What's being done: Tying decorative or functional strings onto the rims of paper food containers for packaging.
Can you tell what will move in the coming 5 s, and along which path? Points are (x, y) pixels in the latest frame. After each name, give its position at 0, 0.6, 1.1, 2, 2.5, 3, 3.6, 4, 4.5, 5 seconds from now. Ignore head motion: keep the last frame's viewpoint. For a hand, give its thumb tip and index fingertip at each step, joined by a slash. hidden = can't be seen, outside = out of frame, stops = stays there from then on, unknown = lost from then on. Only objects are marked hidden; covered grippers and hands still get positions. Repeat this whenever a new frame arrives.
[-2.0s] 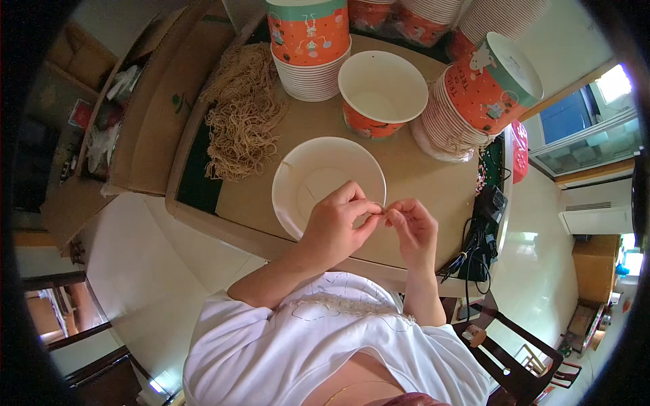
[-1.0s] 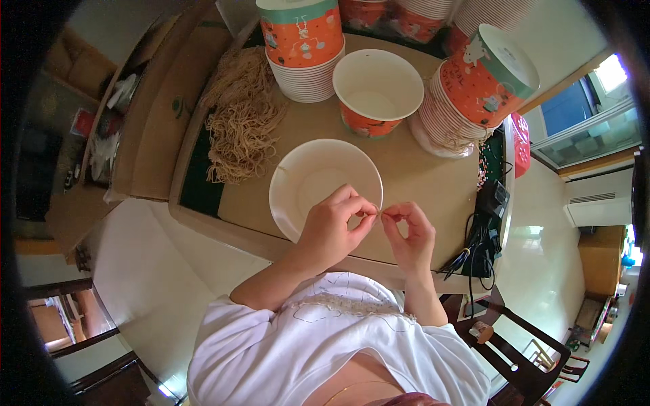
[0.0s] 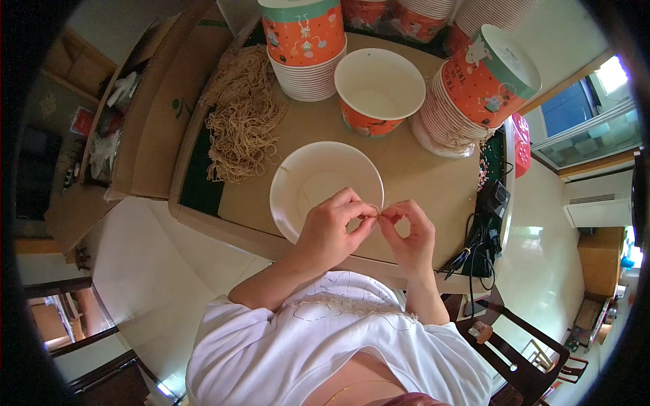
piece of tan twine: (379, 213) (374, 215) (374, 216) (376, 213) (366, 211) (375, 212) (370, 220) (367, 210) (369, 219) (363, 220)
left hand: (372, 220)/(374, 214) (365, 219)/(364, 214) (365, 223)/(363, 218) (364, 221)/(360, 214) (368, 217)/(361, 214) (366, 211)/(362, 205) (367, 211)/(357, 219) (361, 220)/(363, 192) (354, 216)/(362, 198) (362, 218)/(359, 210)
right hand: (382, 221)/(387, 216) (379, 222)/(384, 217) (380, 224)/(383, 216) (393, 212)/(395, 210) (395, 223)/(400, 209) (378, 221)/(382, 216) (377, 225)/(382, 222) (379, 226)/(382, 224) (392, 238)/(392, 237) (396, 221)/(392, 215)

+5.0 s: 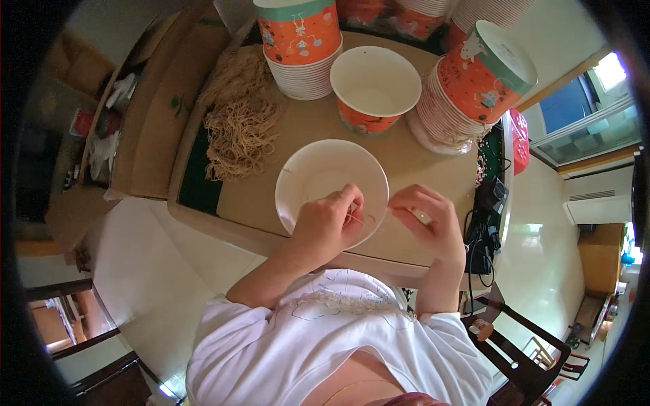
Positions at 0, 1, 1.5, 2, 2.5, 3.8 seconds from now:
orange and teal paper bucket: (331, 191) (327, 190) (324, 189) (318, 200) (323, 194) (318, 193)
piece of tan twine: (361, 217) (373, 194) (355, 205) (333, 209) (353, 201) (353, 214)
left hand: (359, 215)/(356, 208) (369, 206)/(367, 195) (348, 198)/(347, 196) (221, 139)/(222, 136) (347, 203)/(350, 198) (328, 223)/(328, 214)
right hand: (393, 217)/(390, 211) (378, 196)/(380, 192) (366, 213)/(368, 207) (363, 215)/(365, 214) stops

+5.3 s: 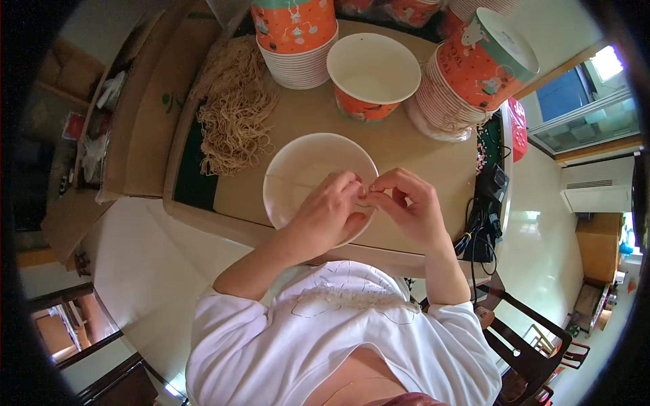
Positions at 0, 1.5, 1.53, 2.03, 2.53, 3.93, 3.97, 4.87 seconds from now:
orange and teal paper bucket: (320, 187) (332, 191) (332, 190) (333, 186) (332, 187) (335, 189) (335, 189) (333, 196)
piece of tan twine: (365, 194) (375, 210) (377, 211) (376, 208) (374, 200) (368, 208) (368, 208) (359, 210)
left hand: (357, 213)/(362, 192) (363, 219)/(366, 221) (362, 218)/(365, 221) (366, 225)/(356, 220) (373, 219)/(369, 217) (361, 210)/(362, 206) (362, 210)/(363, 206) (347, 213)/(352, 208)
right hand: (376, 197)/(377, 191) (385, 200)/(382, 198) (385, 199)/(382, 198) (387, 191)/(386, 192) (381, 206)/(378, 203) (370, 215)/(371, 205) (370, 215)/(371, 207) (364, 217)/(366, 210)

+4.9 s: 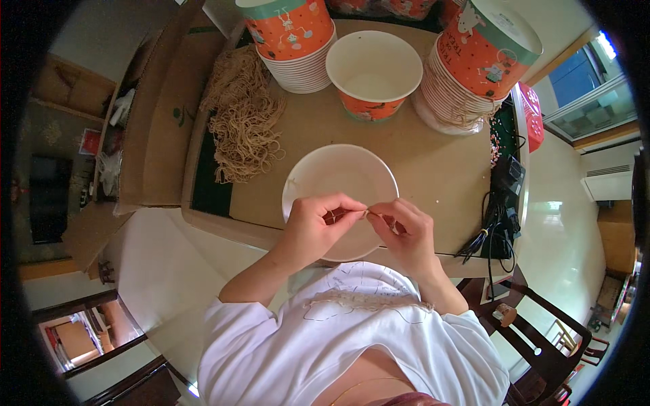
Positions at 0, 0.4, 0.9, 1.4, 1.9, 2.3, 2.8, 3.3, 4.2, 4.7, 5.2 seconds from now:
orange and teal paper bucket: (340, 199) (339, 208) (341, 208) (341, 207) (340, 207) (338, 222) (347, 226) (357, 229) (361, 228) (369, 238) (498, 8)
piece of tan twine: (367, 212) (365, 211) (366, 206) (371, 211) (363, 228) (349, 218) (332, 163) (363, 170) (412, 224) (416, 229) outside
left hand: (355, 215)/(360, 210) (352, 211)/(358, 207) (350, 205)/(356, 203) (362, 213)/(365, 206) (356, 230)/(353, 224) (312, 217)/(308, 213) (302, 148)/(306, 151) (329, 171)/(330, 167) (309, 226)/(300, 234) (313, 224)/(322, 218) (416, 27)/outside
right hand: (372, 218)/(374, 211) (372, 219)/(372, 212) (373, 218)/(376, 210) (375, 217)/(379, 213) (376, 231)/(377, 225) (391, 228)/(392, 222) (384, 207)/(388, 190) (398, 175)/(399, 175) (411, 207)/(412, 206) (411, 215)/(404, 205) (569, 71)/(561, 24)

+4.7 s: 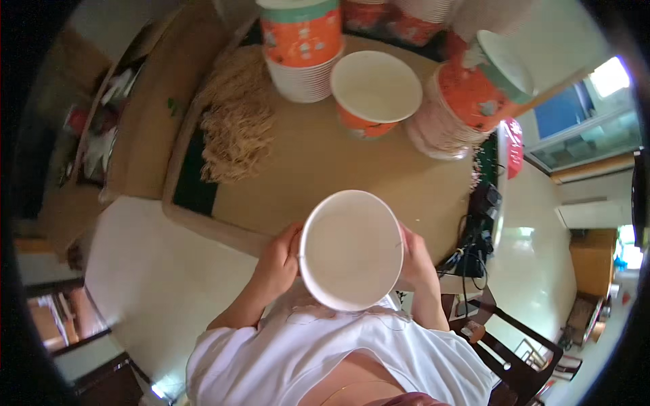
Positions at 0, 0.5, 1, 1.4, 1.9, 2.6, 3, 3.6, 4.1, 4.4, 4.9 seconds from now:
orange and teal paper bucket: (351, 250) (505, 52) (500, 30) (491, 55) (485, 79) stops
orange and teal paper bucket: (375, 93) (375, 93) (375, 93) (376, 84) (373, 116) (381, 151) (367, 171) stops
piece of tan twine: (398, 244) (524, 31) hidden hidden hidden hidden hidden hidden hidden hidden hidden
piece of tan twine: hidden hidden hidden hidden hidden hidden hidden (180, 139) (369, 225) (366, 242) (378, 228)
left hand: (299, 232)/(307, 226) (435, 62)/(474, 1) (492, 49)/(525, 29) (404, 131)/(415, 113) (373, 156)/(376, 152) (288, 178)/(285, 171) (238, 157)/(236, 156) (148, 93)/(148, 94) (353, 247)/(358, 239) (358, 270)/(359, 266) (357, 243)/(353, 242)
right hand: (393, 230)/(386, 220) (558, 114)/(558, 71) (518, 46)/(513, 30) (555, 73)/(555, 60) (505, 81)/(498, 60) (438, 146)/(442, 125) (440, 173)/(446, 150) (455, 191)/(457, 175) (364, 232)/(340, 229) (436, 206)/(414, 217) (421, 237)/(412, 235)

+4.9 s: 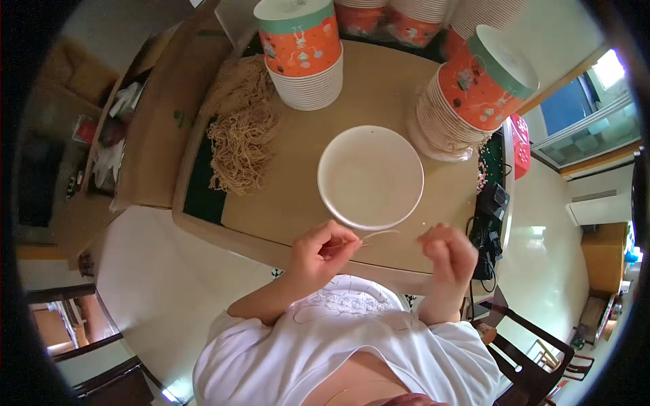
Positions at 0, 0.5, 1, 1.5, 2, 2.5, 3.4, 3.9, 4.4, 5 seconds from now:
orange and teal paper bucket: (371, 178) (371, 178) (361, 189) (360, 189) (343, 173) (349, 184) (335, 183) (337, 185) (339, 189) (344, 200)
piece of tan twine: (380, 233) (349, 239) (383, 244) (405, 230) (390, 238) (409, 216) (422, 220) (422, 220) (422, 219) (380, 217)
left hand: (360, 248)/(356, 247) (376, 281)/(379, 274) (327, 232)/(337, 222) (327, 229)/(330, 225) (367, 236)/(375, 206) (383, 231)/(367, 237) (345, 224)/(354, 200) (349, 223)/(356, 203) (358, 218)/(365, 207) (366, 203)/(368, 206)
right hand: (422, 241)/(413, 239) (421, 224)/(405, 231) (463, 205)/(451, 201) (422, 205)/(415, 203) (400, 211)/(393, 214) (384, 245)/(382, 240) (373, 216)/(376, 211) (371, 218)/(375, 214) (372, 221)/(375, 213) (353, 274)/(353, 266)

